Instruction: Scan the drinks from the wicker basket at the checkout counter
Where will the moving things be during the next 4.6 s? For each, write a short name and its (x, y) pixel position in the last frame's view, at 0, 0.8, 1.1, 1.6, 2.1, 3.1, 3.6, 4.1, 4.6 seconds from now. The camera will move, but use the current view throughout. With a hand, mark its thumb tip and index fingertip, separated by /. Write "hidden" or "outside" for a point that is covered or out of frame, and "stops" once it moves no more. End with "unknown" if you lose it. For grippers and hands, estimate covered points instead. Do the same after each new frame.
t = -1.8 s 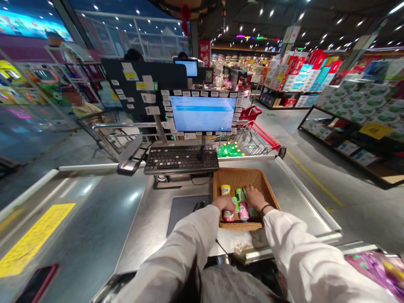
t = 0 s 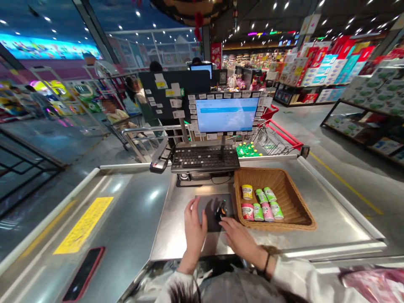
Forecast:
black handheld barcode scanner: (221, 211) (243, 219) (306, 221) (305, 215) (305, 212) (248, 209) (243, 213) (245, 214) (245, 216)
wide pink container: (247, 212) (247, 212) (250, 211) (250, 212) (251, 192) (217, 189) (223, 193) (225, 193) (215, 199)
left hand: (202, 212)/(199, 198) (214, 204)/(214, 192) (251, 211)/(252, 206) (255, 211)/(254, 206) (250, 202)/(248, 181) (216, 199)/(217, 178) (222, 200)/(228, 183) (222, 200)/(231, 183) (212, 209)/(218, 188)
right hand: (228, 233)/(220, 223) (245, 244)/(244, 233) (300, 240)/(293, 230) (302, 228)/(296, 226) (299, 224)/(296, 219) (245, 220)/(244, 214) (246, 224)/(242, 213) (246, 224)/(244, 214) (246, 226)/(243, 217)

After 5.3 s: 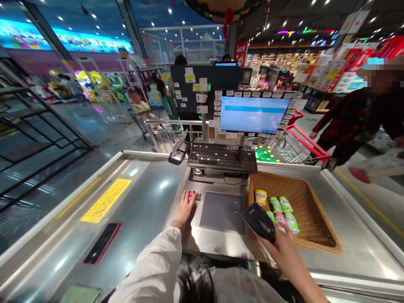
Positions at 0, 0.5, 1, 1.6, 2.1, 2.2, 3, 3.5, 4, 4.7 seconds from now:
black handheld barcode scanner: (259, 222) (283, 218) (299, 225) (320, 232) (314, 227) (303, 225) (250, 219) (238, 220) (238, 219) (244, 221)
wide yellow container: (261, 198) (261, 198) hidden hidden (271, 194) (263, 195) (224, 203) (220, 205) (221, 204) (201, 209)
left hand: (194, 205)/(196, 194) (209, 202)/(214, 187) (271, 198)/(273, 192) (271, 200)/(269, 193) (271, 209)/(265, 183) (264, 209)/(256, 183) (221, 215)/(226, 189) (214, 213)/(224, 193) (214, 211)/(225, 191) (199, 217)/(206, 199)
right hand: (258, 234)/(256, 226) (278, 229)/(280, 228) unknown

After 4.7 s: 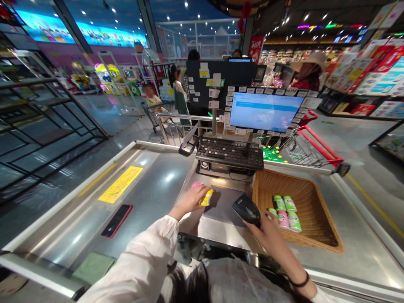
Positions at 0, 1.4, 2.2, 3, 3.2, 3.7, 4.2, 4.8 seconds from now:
black handheld barcode scanner: (247, 210) (295, 216) (304, 215) (268, 206) (257, 204) (240, 200) (236, 202) (237, 203)
wide yellow container: (206, 197) (195, 200) stops
small green bottle: (272, 214) (272, 214) hidden (239, 180) (228, 180) (217, 182) (221, 186) (213, 187)
left hand: (204, 204)/(211, 189) (247, 198)/(253, 185) (272, 222)/(277, 210) (236, 190)/(239, 170) (229, 192)/(227, 170) (212, 192)/(220, 171) (213, 193)/(222, 176) (212, 196)/(216, 176)
right hand: (246, 220)/(247, 213) (289, 224)/(292, 223) (305, 225)/(315, 211) (268, 215)/(271, 199) (256, 212)/(260, 195) (238, 210)/(241, 194) (235, 212)/(237, 199) (238, 212)/(239, 198)

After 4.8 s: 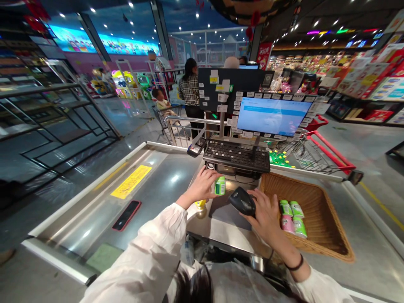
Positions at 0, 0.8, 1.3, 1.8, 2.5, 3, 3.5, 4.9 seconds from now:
black handheld barcode scanner: (242, 202) (239, 205) (242, 205) (272, 206) (341, 229) (337, 227) (296, 213) (253, 206)
small green bottle: (220, 186) hidden hidden (195, 189) stops
small pink bottle: (287, 224) (287, 224) (287, 224) (288, 222) (289, 220) (283, 220) (266, 191) (225, 187)
left hand: (218, 194)/(223, 175) (192, 196)/(196, 188) (191, 200)/(197, 186) (229, 196)/(230, 177) (289, 226)/(291, 214) (281, 225)/(284, 210) (261, 199)/(272, 183) (220, 195)/(232, 177)
right hand: (243, 210)/(244, 197) (242, 212)/(241, 201) (244, 212)/(245, 201) (273, 214)/(276, 202) (339, 235)/(342, 231) (336, 232)/(341, 229) (292, 220)/(296, 210) (251, 216)/(254, 201)

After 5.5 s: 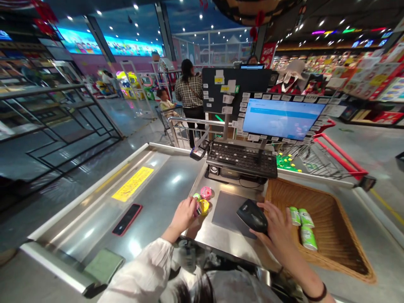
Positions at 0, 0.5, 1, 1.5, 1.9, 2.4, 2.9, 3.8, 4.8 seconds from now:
black handheld barcode scanner: (253, 216) (257, 217) (269, 216) (341, 233) (379, 255) (383, 255) (378, 257) (268, 214) (265, 217)
small pink bottle: (197, 210) (196, 206) (196, 203) stops
small green bottle: (308, 238) (308, 238) (308, 238) (308, 238) (308, 238) (301, 227) (302, 221) (251, 192) (220, 196)
left hand: (196, 214)/(198, 199) (191, 214)/(199, 201) (197, 210)/(203, 197) (297, 220)/(305, 207) (303, 239)/(309, 229) (298, 230)/(306, 220) (299, 230)/(311, 218) (244, 198)/(258, 185) (218, 204)/(224, 189)
right hand: (251, 227)/(255, 212) (256, 227)/(259, 212) (267, 226)/(271, 210) (334, 240)/(343, 234) (372, 258)/(376, 258) (381, 263)/(383, 259) (371, 264)/(376, 258) (266, 225)/(270, 210) (262, 227)/(267, 213)

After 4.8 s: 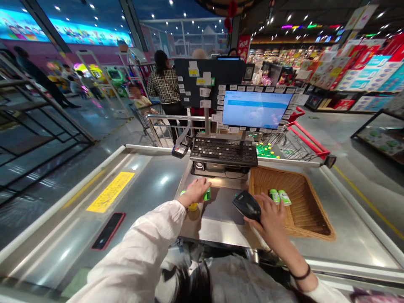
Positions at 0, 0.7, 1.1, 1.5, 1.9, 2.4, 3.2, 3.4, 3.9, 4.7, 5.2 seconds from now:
black handheld barcode scanner: (247, 205) (253, 207) (260, 206) (291, 211) (316, 216) (331, 220) (281, 207) (274, 206) (267, 202) (265, 203) (258, 204)
small green bottle: (206, 193) (205, 187) (204, 183) (203, 181) (203, 181) (203, 181) hidden hidden hidden hidden hidden
small green bottle: (275, 196) (275, 196) (275, 196) (275, 196) (276, 195) (277, 194) (262, 184) (257, 185) (253, 183) (244, 183) (221, 185)
left hand: (204, 200)/(210, 185) (203, 185)/(206, 178) (212, 187)/(214, 175) (242, 184)/(243, 170) (278, 202)/(282, 188) (277, 201)/(280, 187) (255, 189)/(273, 179) (251, 189)/(268, 179) (247, 188)/(264, 179) (242, 189)/(255, 176) (219, 196)/(228, 178)
right hand: (246, 215)/(250, 201) (251, 216)/(255, 203) (259, 216)/(263, 203) (290, 219)/(295, 210) (314, 222)/(317, 216) (329, 227)/(332, 221) (278, 217)/(282, 204) (272, 215)/(276, 201) (265, 211)/(269, 199) (261, 212)/(266, 199) (255, 213)/(259, 199)

